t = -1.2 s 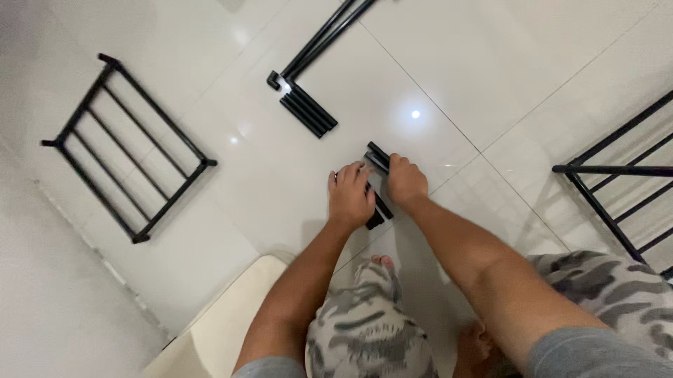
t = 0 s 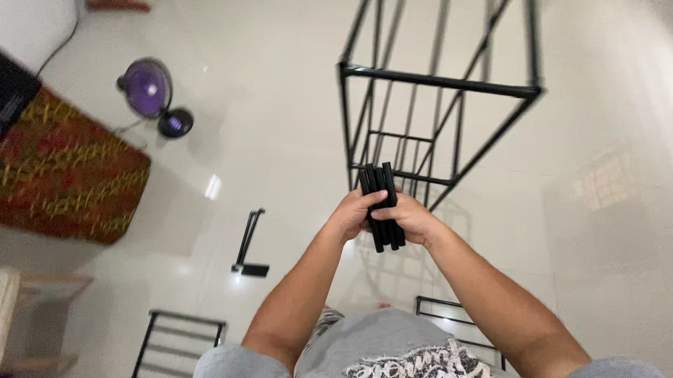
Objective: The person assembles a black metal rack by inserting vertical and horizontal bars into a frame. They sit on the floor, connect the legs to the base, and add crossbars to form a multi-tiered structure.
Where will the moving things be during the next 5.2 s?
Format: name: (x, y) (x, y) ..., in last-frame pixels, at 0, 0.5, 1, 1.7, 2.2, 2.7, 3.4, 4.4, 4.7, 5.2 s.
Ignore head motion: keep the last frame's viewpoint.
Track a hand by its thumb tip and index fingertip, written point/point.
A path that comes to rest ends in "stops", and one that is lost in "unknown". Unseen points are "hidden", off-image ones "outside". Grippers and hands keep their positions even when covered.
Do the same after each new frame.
bundle of short black tubes: (381, 207) (424, 84) outside outside outside outside outside (471, 128) (503, 65) (449, 67)
black multi-tier metal rack: (426, 100) (426, 100) (426, 100) (426, 100) (426, 100) (426, 100) (426, 100) (426, 100) (426, 100) (418, 69)
left hand: (381, 192)/(387, 189) (335, 99)/(335, 90) (374, 64)/(371, 35) (371, 56)/(374, 45) (370, 59)/(367, 41) (360, 32)/(364, 46) (366, 68)/(352, 49) (327, 29)/(323, 16) (397, 94)/(405, 65) (420, 115)/(416, 98)
right hand: (374, 212)/(367, 203) (402, 90)/(400, 77) outside (364, 15)/(370, 13) outside outside outside (447, 121)/(438, 125) (465, 70)/(465, 61) (417, 74)/(423, 67)

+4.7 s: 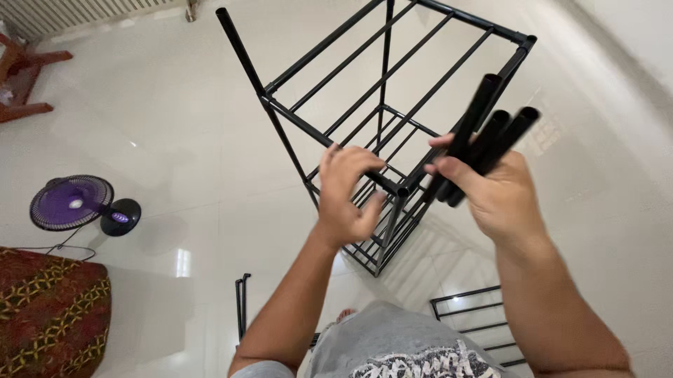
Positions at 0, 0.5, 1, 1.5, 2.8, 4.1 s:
bundle of short black tubes: (480, 149) (423, 162) (421, 169) (433, 191) (316, 99) (526, 203)
black multi-tier metal rack: (379, 126) (374, 136) (369, 133) (368, 118) (373, 152) (335, 163)
short black tube: (240, 50) (240, 50) (240, 50) (240, 50) (240, 50) (151, 76)
left hand: (375, 193)/(373, 166) (407, 206)/(396, 190) (408, 208)/(398, 196) (406, 209)/(402, 193) (404, 199)/(394, 190) (208, 115)/(181, 106)
right hand: (441, 162)/(436, 150) (393, 178)/(395, 166) (391, 182)/(392, 172) (396, 189)/(400, 181) (335, 114)/(347, 112) (502, 209)/(469, 189)

